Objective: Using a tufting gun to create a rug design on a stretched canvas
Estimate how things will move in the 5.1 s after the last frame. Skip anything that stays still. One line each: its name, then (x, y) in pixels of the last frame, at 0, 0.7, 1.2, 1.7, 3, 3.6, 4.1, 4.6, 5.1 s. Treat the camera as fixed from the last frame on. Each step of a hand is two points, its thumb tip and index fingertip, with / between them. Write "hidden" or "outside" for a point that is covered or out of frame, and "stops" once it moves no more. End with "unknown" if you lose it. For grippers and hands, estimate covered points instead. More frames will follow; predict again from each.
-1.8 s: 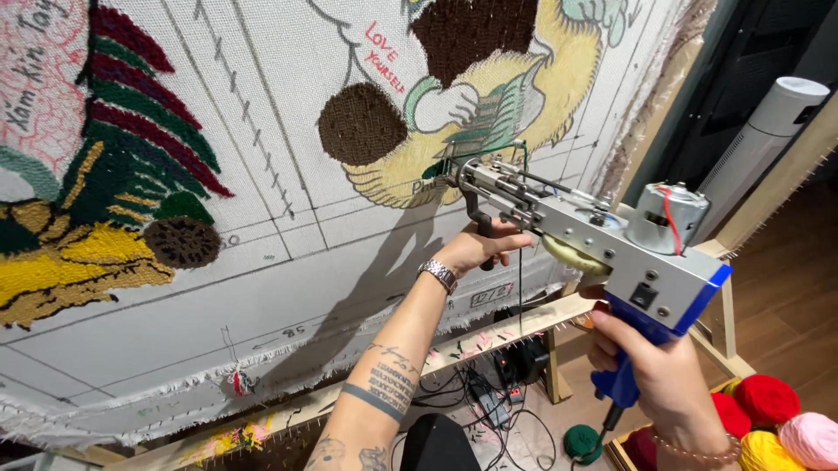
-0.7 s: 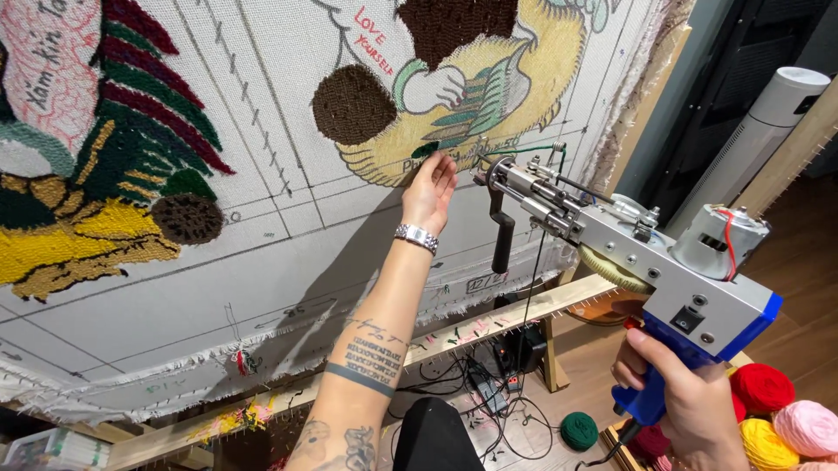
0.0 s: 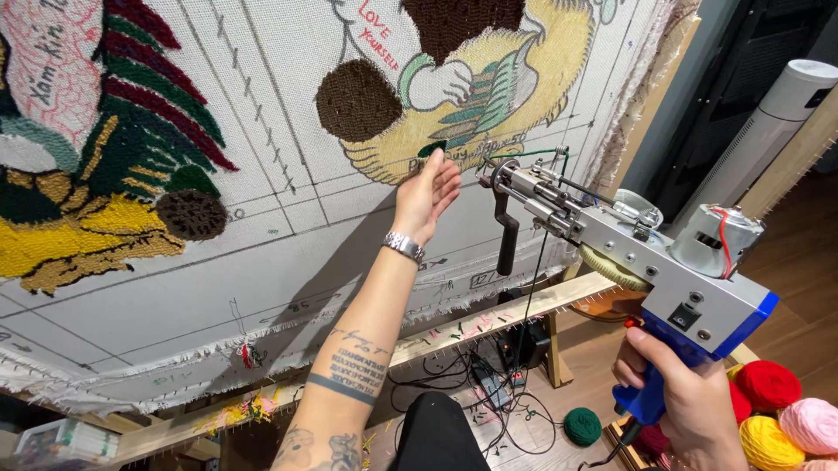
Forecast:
silver and blue tufting gun: (636, 258) (642, 269) (631, 272) (532, 303) (468, 290) (476, 322) (508, 325) (551, 298) (573, 300)
dark green yarn strand: (540, 255) (548, 267) (540, 275) hidden (613, 402) (714, 342) (647, 365) (591, 344) (543, 326)
left hand: (444, 156)/(454, 165) (463, 186)/(447, 179) (484, 239)/(479, 222) (456, 297)/(452, 313) (412, 293)/(412, 309) (433, 323)/(425, 348) (449, 325)/(445, 347) (472, 307)/(470, 318) (485, 312)/(494, 309)
right hand: (630, 330)/(646, 336) (637, 341)/(643, 341) (633, 346)/(639, 335) (573, 366)/(569, 346) (628, 424)/(643, 435) (734, 266)/(733, 256) (663, 271)/(646, 257) (605, 371)/(586, 340) (591, 344)/(601, 351)

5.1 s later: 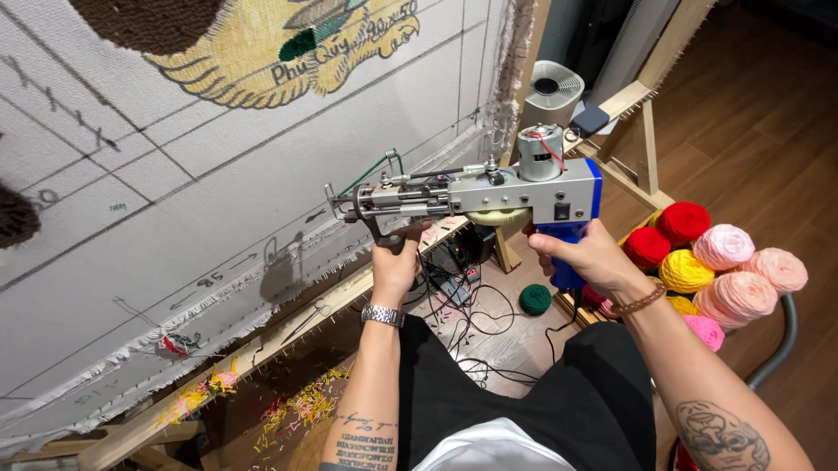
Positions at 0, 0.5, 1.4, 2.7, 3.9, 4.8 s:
silver and blue tufting gun: (504, 196) (536, 161) (511, 99) (423, 88) (539, 113) (469, 103)
dark green yarn strand: (478, 232) (431, 226) (420, 157) (364, 132) (423, 168) (389, 158)
left hand: (416, 232)/(424, 226) (434, 197)/(418, 180) (395, 116)/(391, 107) (345, 85)/(347, 78) (434, 124)/(439, 124) (400, 111)/(400, 112)
right hand: (528, 240)/(539, 244) (558, 214)/(558, 215) (529, 154)/(536, 177) (411, 150)/(425, 174) (548, 194)/(562, 191) (477, 182)/(490, 187)

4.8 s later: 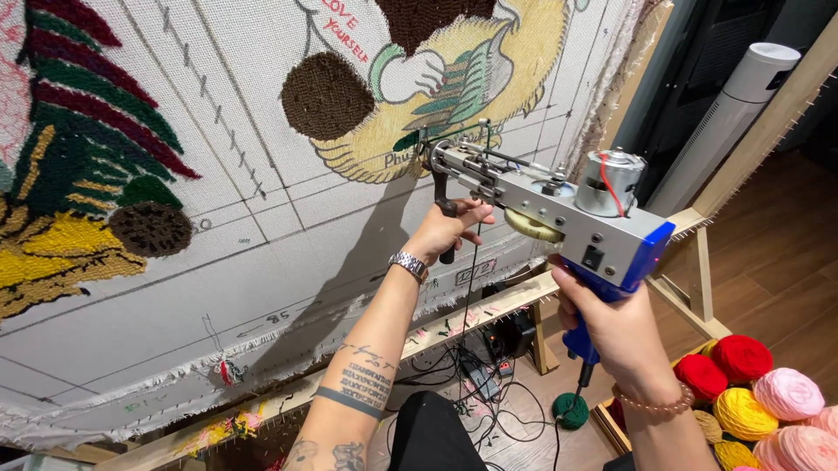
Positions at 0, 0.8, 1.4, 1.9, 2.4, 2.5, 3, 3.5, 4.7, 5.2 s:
silver and blue tufting gun: (550, 212) (501, 187) (522, 191) (604, 233) (569, 223) (567, 222) (548, 213) (505, 205) (518, 186) (605, 226)
dark green yarn strand: (477, 242) (452, 219) (459, 221) (509, 249) (494, 247) (491, 246) (472, 237) (458, 219) (470, 201) (506, 238)
left hand: (489, 207)/(485, 207) (462, 182)/(451, 176) (475, 189)/(470, 180) (518, 221)/(517, 221) (504, 226)/(498, 218) (502, 223)/(495, 216) (487, 207)/(479, 200) (462, 190)/(459, 190) (470, 179)/(470, 181) (520, 211)/(522, 221)
right hand: (555, 274)/(564, 280) (493, 240)/(499, 262) (523, 246)/(530, 265) (605, 297)/(618, 293) (577, 291)/(582, 285) (570, 286)/(576, 282) (549, 271)/(558, 266) (504, 259)/(504, 255) (514, 239)/(518, 245) (604, 287)/(614, 285)

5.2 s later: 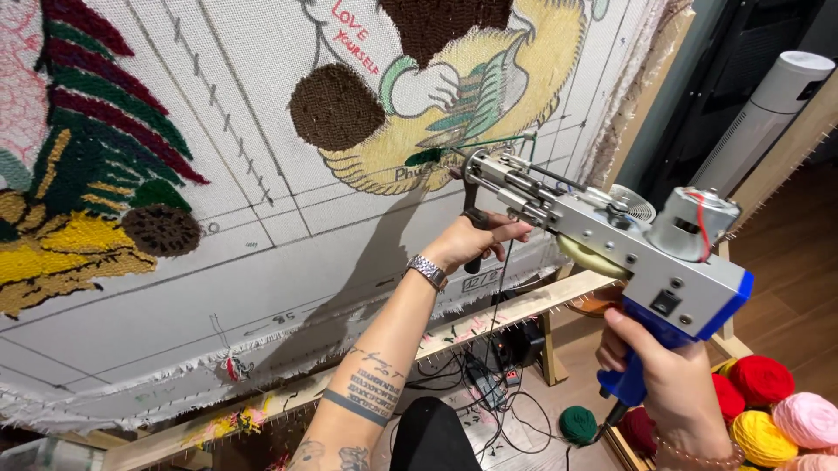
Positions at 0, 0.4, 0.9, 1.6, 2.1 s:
silver and blue tufting gun: (611, 249) (651, 267) (651, 268) (615, 262) (584, 250)
dark green yarn strand: (508, 255) (547, 260) (537, 265) (520, 264) (497, 266)
left hand: (524, 228)/(526, 237) (454, 169)/(461, 177) (438, 160)/(442, 159) (485, 241)/(485, 241) (512, 230)/(495, 235)
right hand: (607, 313)/(618, 311) (646, 329)/(661, 338) (645, 332)/(659, 340) (612, 331)/(624, 333) (587, 317)/(597, 304)

